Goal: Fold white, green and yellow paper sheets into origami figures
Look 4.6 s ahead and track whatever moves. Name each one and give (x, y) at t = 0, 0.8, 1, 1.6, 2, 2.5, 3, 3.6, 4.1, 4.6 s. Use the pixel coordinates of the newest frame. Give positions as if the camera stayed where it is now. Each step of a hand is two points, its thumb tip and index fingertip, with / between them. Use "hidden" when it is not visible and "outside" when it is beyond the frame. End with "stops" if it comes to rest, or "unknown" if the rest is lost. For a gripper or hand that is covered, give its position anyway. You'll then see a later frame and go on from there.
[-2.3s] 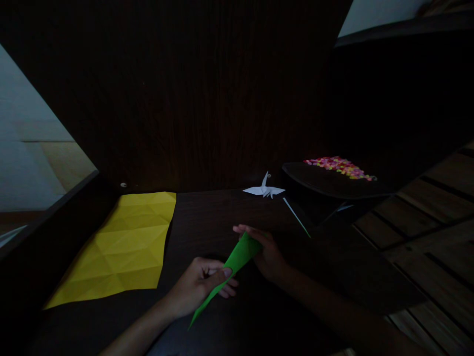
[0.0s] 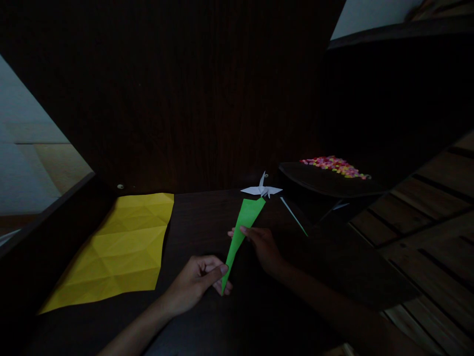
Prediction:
green paper airplane: (240, 231) (242, 227) (242, 226) (242, 227) (233, 237) (226, 247) (227, 247) (224, 231) (230, 237) (230, 234)
left hand: (232, 266)/(230, 283) (230, 267)/(230, 276) (227, 263)/(229, 274) (225, 263)/(228, 273) (230, 264)/(230, 271) (228, 262)/(229, 276) (227, 263)/(229, 276) (218, 250)/(222, 261) (214, 261)/(223, 241) (217, 262)/(225, 238)
right hand: (240, 226)/(233, 229) (242, 223)/(234, 227) (242, 223)/(234, 226) (242, 223)/(234, 227) (233, 236)/(223, 242) (233, 238)/(227, 253) (245, 223)/(246, 240) (250, 217)/(241, 224) (229, 248)/(220, 264) (231, 241)/(228, 261)

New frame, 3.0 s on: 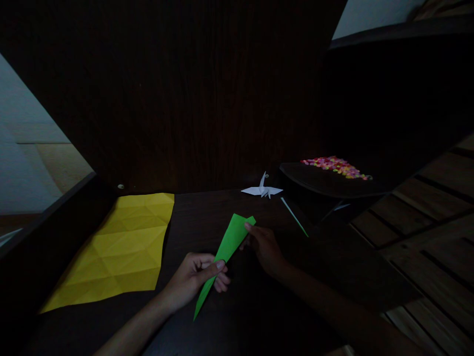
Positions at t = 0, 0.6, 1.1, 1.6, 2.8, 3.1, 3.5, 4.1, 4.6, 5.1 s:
green paper airplane: (227, 247) (223, 232) (229, 237) (230, 235) (231, 236) (231, 241) (229, 249) (229, 257) (229, 253) (224, 256)
left hand: (226, 264)/(229, 276) (217, 251)/(222, 261) (213, 261)/(222, 241) (216, 262)/(224, 238) (226, 262)/(224, 267) (227, 267)/(231, 275) (230, 276)/(232, 283) (231, 285)/(224, 297) (231, 279)/(228, 287) (229, 270)/(231, 279)
right hand: (244, 224)/(246, 241) (250, 218)/(241, 225) (228, 249)/(219, 265) (231, 242)/(227, 262) (227, 248)/(232, 263) (223, 259)/(229, 274) (226, 259)/(232, 278) (237, 239)/(240, 263) (239, 233)/(244, 248) (227, 251)/(233, 265)

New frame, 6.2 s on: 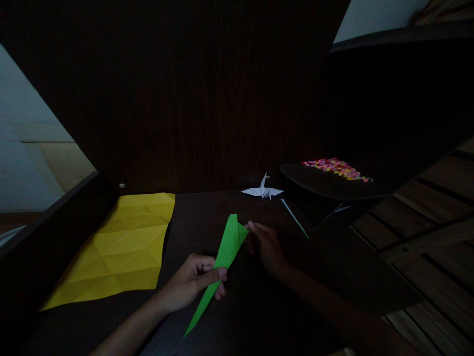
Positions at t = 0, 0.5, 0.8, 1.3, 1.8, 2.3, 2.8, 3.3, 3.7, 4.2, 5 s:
green paper airplane: (224, 256) (226, 257) (232, 247) (239, 237) (240, 236) (243, 237) (249, 237) (247, 241) (237, 230) (235, 227) (238, 233)
right hand: (250, 222)/(245, 237) (225, 255)/(226, 280) (233, 242)/(223, 259) (239, 231)/(229, 241) (238, 233)/(226, 244) (229, 251)/(216, 248) (250, 226)/(239, 223) (261, 208)/(254, 209) (268, 210)/(250, 221) (225, 255)/(222, 273) (250, 220)/(250, 233)

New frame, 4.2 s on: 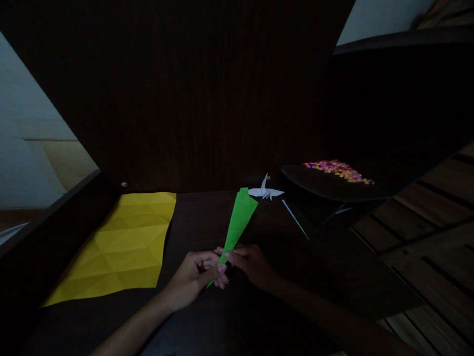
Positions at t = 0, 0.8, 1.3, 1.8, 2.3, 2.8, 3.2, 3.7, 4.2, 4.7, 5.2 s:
green paper airplane: (236, 227) (239, 233) (238, 233) (239, 226) (245, 220) (249, 218) (248, 218) (237, 218) (209, 231) (199, 242) (189, 236)
left hand: (228, 267)/(226, 277) (232, 277)/(228, 286) (230, 273)/(227, 284) (230, 268)/(227, 279) (228, 266)/(227, 277) (226, 264)/(226, 276) (226, 264)/(227, 276) (222, 255)/(224, 268) (223, 261)/(225, 254) (218, 249)/(217, 265) (208, 241)/(209, 254)
right hand: (226, 255)/(223, 272) (251, 221)/(251, 233) (263, 211)/(253, 224) (229, 249)/(230, 266) (237, 236)/(241, 255) (240, 230)/(246, 249) (240, 232)/(245, 250) (238, 236)/(237, 244) (232, 248)/(232, 259) (226, 258)/(229, 267) (232, 250)/(234, 255)

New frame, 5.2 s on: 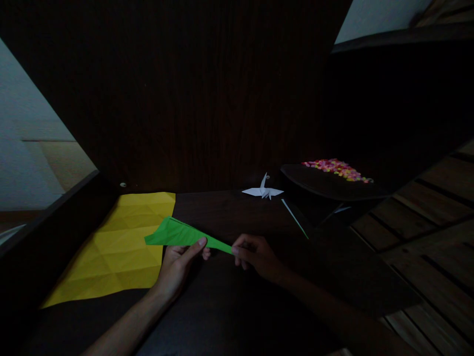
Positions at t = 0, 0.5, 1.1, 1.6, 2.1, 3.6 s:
green paper airplane: (188, 235) (185, 233) (182, 229) (181, 232) (175, 237) (174, 245)

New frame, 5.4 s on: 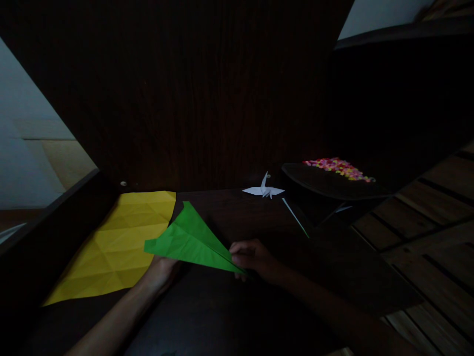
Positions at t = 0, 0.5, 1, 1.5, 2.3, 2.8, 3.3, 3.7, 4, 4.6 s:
green paper airplane: (194, 244) (203, 249) (200, 247) (187, 232) (202, 247) (214, 239) (257, 218) (256, 230) stops
left hand: (195, 250)/(191, 238) (203, 258)/(200, 244) (206, 261)/(205, 252) (201, 248)/(200, 237) (212, 270)/(216, 266) (217, 260)/(219, 249) (227, 265)/(226, 258) (222, 260)/(222, 255) (221, 260)/(222, 257) (218, 258)/(219, 257)
right hand: (232, 261)/(229, 261) (227, 271)/(231, 265) (226, 267)/(230, 261) (226, 257)/(230, 255) (226, 277)/(223, 267) (232, 275)/(226, 252) (241, 247)/(246, 237) (236, 253)/(242, 248) (234, 252)/(243, 251) (238, 249)/(245, 248)

